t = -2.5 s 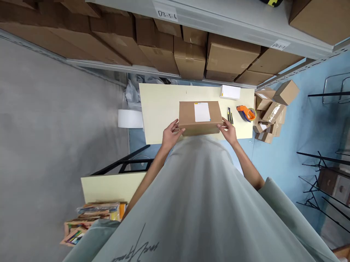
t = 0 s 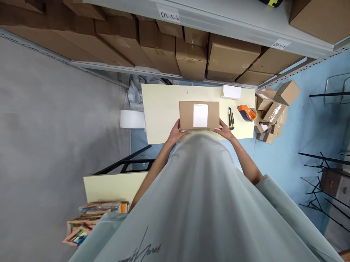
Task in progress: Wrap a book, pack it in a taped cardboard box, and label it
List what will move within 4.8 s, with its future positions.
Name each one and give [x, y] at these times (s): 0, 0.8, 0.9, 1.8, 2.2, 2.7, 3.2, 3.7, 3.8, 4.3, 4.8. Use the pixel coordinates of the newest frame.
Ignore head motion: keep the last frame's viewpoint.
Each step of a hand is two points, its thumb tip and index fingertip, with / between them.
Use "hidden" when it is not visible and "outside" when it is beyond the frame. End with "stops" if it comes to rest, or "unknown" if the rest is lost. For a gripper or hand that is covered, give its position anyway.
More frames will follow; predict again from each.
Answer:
taped cardboard box with white label: [200, 116] [200, 114] [200, 110] [200, 106] [201, 116] [200, 115] [205, 113] [221, 113] [223, 113] [227, 113] [205, 122]
left hand: [193, 130]/[183, 117] [183, 114]/[182, 115] [182, 110]/[182, 112] [186, 117]/[184, 112] [185, 116]/[183, 113] [184, 117]/[184, 114] [194, 116]/[189, 111] [211, 116]/[208, 112] [203, 111]/[204, 113] [209, 109]/[209, 115] [191, 127]/[183, 123]
right hand: [211, 129]/[215, 116] [215, 111]/[217, 117] [215, 107]/[217, 115] [216, 117]/[215, 111] [218, 113]/[217, 112] [218, 113]/[214, 112] [225, 112]/[223, 111] [229, 113]/[227, 106] [230, 113]/[227, 106] [246, 114]/[240, 107] [228, 121]/[223, 113]

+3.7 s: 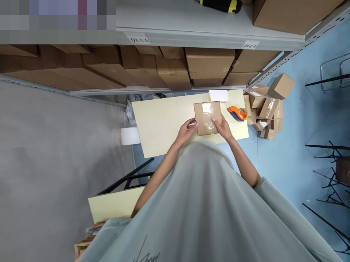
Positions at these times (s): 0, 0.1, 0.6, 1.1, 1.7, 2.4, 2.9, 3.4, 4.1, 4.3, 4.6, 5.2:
taped cardboard box with white label: [208, 118] [209, 118] [216, 117] [194, 129] [220, 144] [272, 146] [293, 132] [310, 115] [289, 107] [285, 105] [285, 103] [296, 101]
left hand: [197, 123]/[196, 119] [190, 119]/[193, 120] [198, 115]/[199, 121] [179, 137]/[172, 134] [202, 141]/[199, 138] [260, 137]/[251, 131] [285, 125]/[277, 118] [300, 109]/[298, 104] unknown
right hand: [213, 118]/[213, 111] [214, 118]/[213, 111] [232, 116]/[227, 109] [216, 125]/[212, 117] [244, 153]/[242, 139] [292, 160]/[285, 148] [303, 146]/[295, 139] [311, 131]/[310, 126] unknown

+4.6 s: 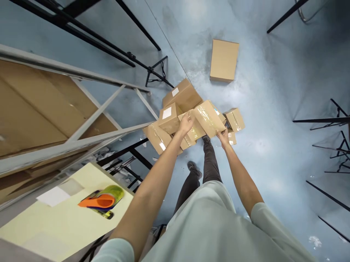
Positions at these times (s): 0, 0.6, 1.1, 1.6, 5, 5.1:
taped cardboard box with white label: [209, 119] [167, 166] hidden hidden hidden hidden
left hand: [195, 119]/[192, 112] [154, 209]/[159, 204] outside outside unknown
right hand: [216, 130]/[222, 124] [166, 187]/[177, 172] outside outside outside outside

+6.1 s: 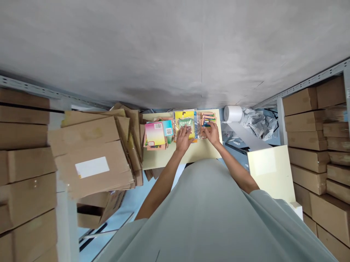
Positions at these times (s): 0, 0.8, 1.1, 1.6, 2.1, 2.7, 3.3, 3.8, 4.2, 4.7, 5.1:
yellow book in clear plastic sleeve: [185, 116] [185, 116] [185, 116] [185, 125] [181, 134] [187, 153] [304, 219] [339, 245] outside outside [349, 209]
stack of small brown-edged booklets: [208, 122] [208, 130] stops
small green book in clear plastic sleeve: [185, 127] [203, 123] [208, 124] stops
left hand: [195, 139]/[192, 128] [202, 138]/[207, 134] [199, 131]/[206, 127] [192, 141]/[190, 130] [188, 148]/[191, 145] [182, 149]/[184, 147] [261, 183]/[257, 174] [293, 206]/[286, 194] [303, 205]/[295, 191] [301, 175]/[290, 180] [301, 183]/[292, 177]
right hand: [204, 127]/[206, 123] [204, 127]/[205, 127] [211, 130]/[211, 132] [197, 145]/[199, 147] [188, 143]/[194, 145] [198, 160]/[203, 159] [269, 200]/[264, 192] [294, 218]/[285, 209] [306, 219]/[298, 210] [307, 210]/[304, 203] [304, 207]/[309, 201]

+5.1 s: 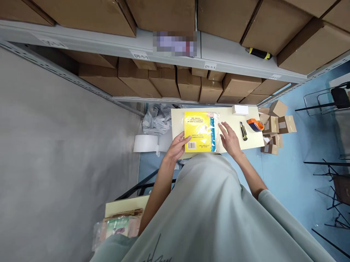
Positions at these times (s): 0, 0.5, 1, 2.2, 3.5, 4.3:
yellow book in clear plastic sleeve: [200, 132] [206, 127] [221, 119] [215, 121] [213, 121] [221, 123]
left hand: [192, 137]/[193, 132] [201, 134]/[198, 128] [225, 127]/[217, 122] [214, 126]/[208, 122] [212, 126]/[208, 123] [227, 136]/[225, 127]
right hand: [220, 134]/[216, 126] [221, 130]/[219, 122] [226, 128]/[223, 121] [228, 117]/[225, 120] [228, 118]/[223, 118] [226, 125]/[223, 126]

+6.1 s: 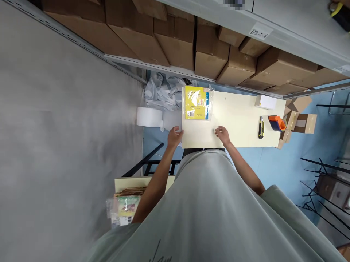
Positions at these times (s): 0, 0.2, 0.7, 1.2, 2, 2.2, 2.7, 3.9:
translucent white wrapping sheet: [194, 128] [194, 130] [195, 131] [200, 139] [238, 132] [232, 133] [210, 135] [230, 128]
left hand: [182, 131]/[180, 127] [183, 134]/[182, 133] [181, 134]/[181, 134] [184, 145]/[184, 145] [224, 137]/[225, 137] [224, 140]/[225, 141] [185, 138]/[187, 137] [223, 134]/[223, 135]
right hand: [215, 128]/[216, 125] [207, 130]/[209, 130] [209, 130]/[209, 131] [217, 141]/[218, 141] [256, 135]/[256, 135] [251, 134]/[252, 135] [234, 129]/[234, 127] [248, 128]/[252, 130]

